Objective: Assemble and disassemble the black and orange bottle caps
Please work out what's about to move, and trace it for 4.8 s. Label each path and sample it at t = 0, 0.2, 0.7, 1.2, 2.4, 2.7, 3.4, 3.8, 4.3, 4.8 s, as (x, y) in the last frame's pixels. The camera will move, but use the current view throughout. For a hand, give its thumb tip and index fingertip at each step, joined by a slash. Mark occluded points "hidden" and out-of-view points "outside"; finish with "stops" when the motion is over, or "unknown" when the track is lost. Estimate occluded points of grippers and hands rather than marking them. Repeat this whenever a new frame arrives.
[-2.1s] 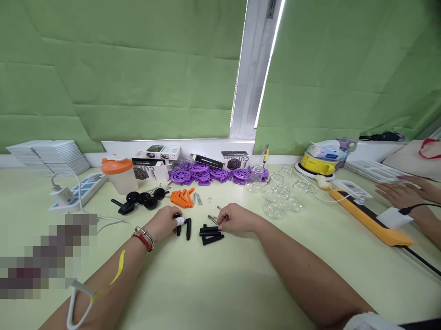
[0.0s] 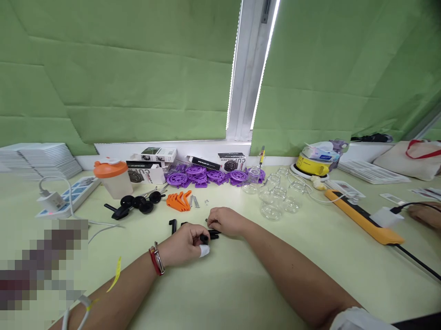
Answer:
black L-shaped plastic tube: (204, 239) (204, 240) (203, 238) (203, 238) (203, 240) (203, 240) (203, 242) (184, 238) (164, 234) (164, 233)
black L-shaped plastic tube: (214, 237) (214, 237) (214, 237) (214, 237) (214, 237) (214, 237) (214, 237) (214, 237) (206, 239) (206, 246)
left hand: (210, 250)/(209, 248) (209, 251)/(208, 252) (209, 248)/(205, 251) (208, 248)/(201, 250) (210, 251)/(206, 253) (208, 251)/(201, 252) (209, 250)/(205, 248) (181, 213)/(177, 220) (163, 224)/(166, 226) (157, 229)/(166, 226)
right hand: (213, 226)/(209, 230) (213, 226)/(209, 230) (211, 222)/(208, 225) (207, 232)/(204, 237) (209, 221)/(207, 215) (207, 237)/(202, 231) (208, 245)/(205, 244) (217, 219)/(214, 220) (215, 239)/(215, 238) (216, 248)/(218, 246)

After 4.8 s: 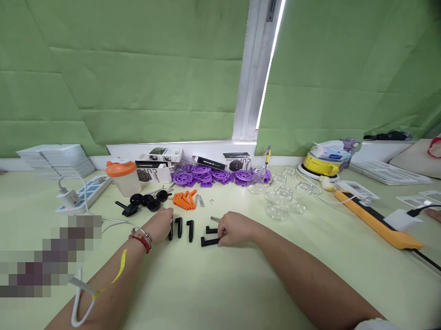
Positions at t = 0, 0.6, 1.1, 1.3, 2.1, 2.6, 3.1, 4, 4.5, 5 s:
black L-shaped plastic tube: (210, 242) (208, 218) (206, 235) (206, 232) (208, 232) stops
left hand: (164, 226)/(173, 224) (203, 221)/(204, 211) (213, 238)/(209, 238) (212, 241)/(208, 242) (212, 242)/(207, 245) stops
right hand: (221, 246)/(223, 244) (216, 226)/(216, 227) (218, 225)/(213, 225) (217, 227)/(212, 228) (218, 225)/(215, 228) (210, 228)/(208, 229) (211, 230)/(208, 231) (223, 219)/(219, 221) (223, 216)/(212, 213) (222, 210)/(213, 207)

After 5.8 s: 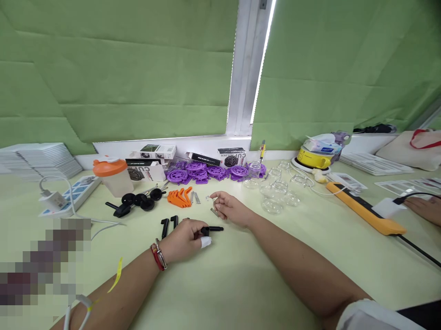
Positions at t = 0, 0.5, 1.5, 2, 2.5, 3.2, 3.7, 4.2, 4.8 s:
black L-shaped plastic tube: (205, 231) (205, 231) (204, 232) (201, 227) (196, 227) (190, 227) hidden hidden hidden
black L-shaped plastic tube: (215, 228) (215, 228) (215, 228) (215, 228) (215, 228) (209, 230) (205, 223) stops
small metal spring: (216, 213) (207, 219) hidden hidden hidden hidden hidden hidden hidden
left hand: (209, 240)/(203, 243) (209, 240)/(200, 241) (209, 240)/(203, 242) (206, 227)/(201, 223) unknown
right hand: (214, 206)/(211, 199) (208, 228)/(205, 215) (208, 237)/(204, 234) (208, 225)/(206, 222) (212, 222)/(212, 220) (214, 235)/(216, 233) (211, 225)/(211, 227) (214, 221)/(209, 221) (211, 217)/(208, 219)

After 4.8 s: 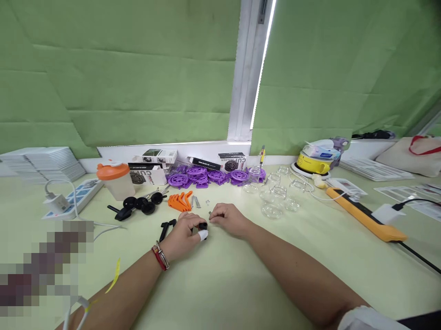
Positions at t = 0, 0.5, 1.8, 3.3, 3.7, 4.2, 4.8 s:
black L-shaped plastic tube: hidden hidden hidden hidden hidden (190, 234) (200, 232)
black L-shaped plastic tube: (173, 223) (173, 223) (173, 223) (173, 223) (177, 227) (182, 232) (182, 234)
black L-shaped plastic tube: (164, 231) (164, 231) (164, 231) (164, 231) (170, 231) (177, 232) (176, 234)
left hand: (207, 231)/(207, 232) (206, 230)/(207, 232) (207, 231)/(205, 233) (207, 232)/(204, 234) (193, 228)/(196, 221) (187, 246)/(198, 226) (198, 242)/(207, 221)
right hand: (211, 221)/(207, 223) (203, 225)/(201, 223) (210, 212)/(204, 208) (204, 230)/(201, 228) (209, 220)/(207, 215) (210, 220)/(208, 218) (211, 220)/(209, 219)

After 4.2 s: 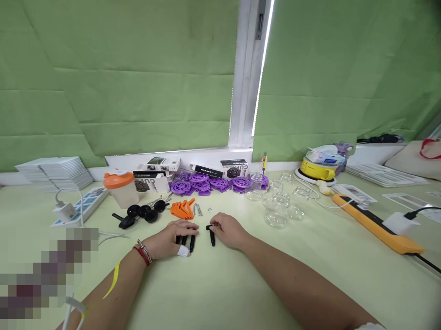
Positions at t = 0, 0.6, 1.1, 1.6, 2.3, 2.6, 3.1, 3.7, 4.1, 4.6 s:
black L-shaped plastic tube: (192, 243) (203, 241) (191, 240) (191, 240) (190, 245) (189, 244) (213, 230) hidden hidden hidden
black L-shaped plastic tube: (178, 240) (178, 243) (178, 245) (177, 248) hidden hidden hidden (226, 206) stops
black L-shaped plastic tube: (212, 236) (210, 237) (201, 238) (201, 235) hidden hidden hidden hidden hidden hidden
left hand: (189, 255)/(200, 234) (200, 251)/(209, 230) (185, 248)/(196, 226) (173, 269)/(193, 228) (186, 247)/(196, 218) (178, 213)/(183, 216) (183, 215)/(186, 223) (186, 216)/(186, 225) (187, 218)/(186, 227) (171, 213)/(171, 202)
right hand: (212, 228)/(210, 226) (213, 228)/(212, 228) (203, 247)/(200, 248) (196, 256)/(200, 249) (190, 257)/(184, 238) (185, 261)/(179, 238) (212, 242)/(205, 226) (225, 214)/(221, 204) stops

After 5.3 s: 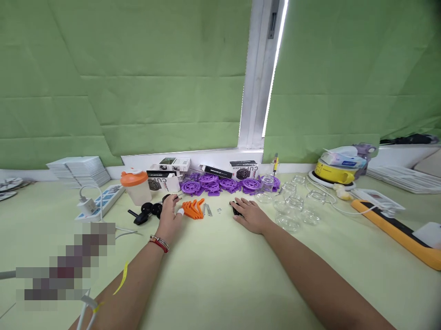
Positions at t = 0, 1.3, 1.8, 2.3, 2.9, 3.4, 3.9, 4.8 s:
black cap with metal rod: (167, 199) (202, 208) (179, 208) (180, 207) (196, 213) (202, 216) (208, 223) (199, 218)
orange plastic trigger lever: (200, 207) (200, 207) (200, 207) (197, 204) (235, 206) (232, 212) (224, 221) (211, 214)
left hand: (182, 211)/(179, 194) (201, 214)/(199, 205) (183, 205)/(183, 205) (184, 204)/(185, 205) (203, 213)/(200, 212) (207, 217)/(205, 215) (219, 230)/(214, 220) (196, 207)/(204, 211)
right hand: (235, 216)/(231, 202) (229, 205)/(225, 209) (203, 208)/(205, 212) (202, 211)/(203, 211) (237, 212)/(240, 218) (233, 217)/(235, 224) (228, 224)/(230, 233) (221, 228)/(221, 231)

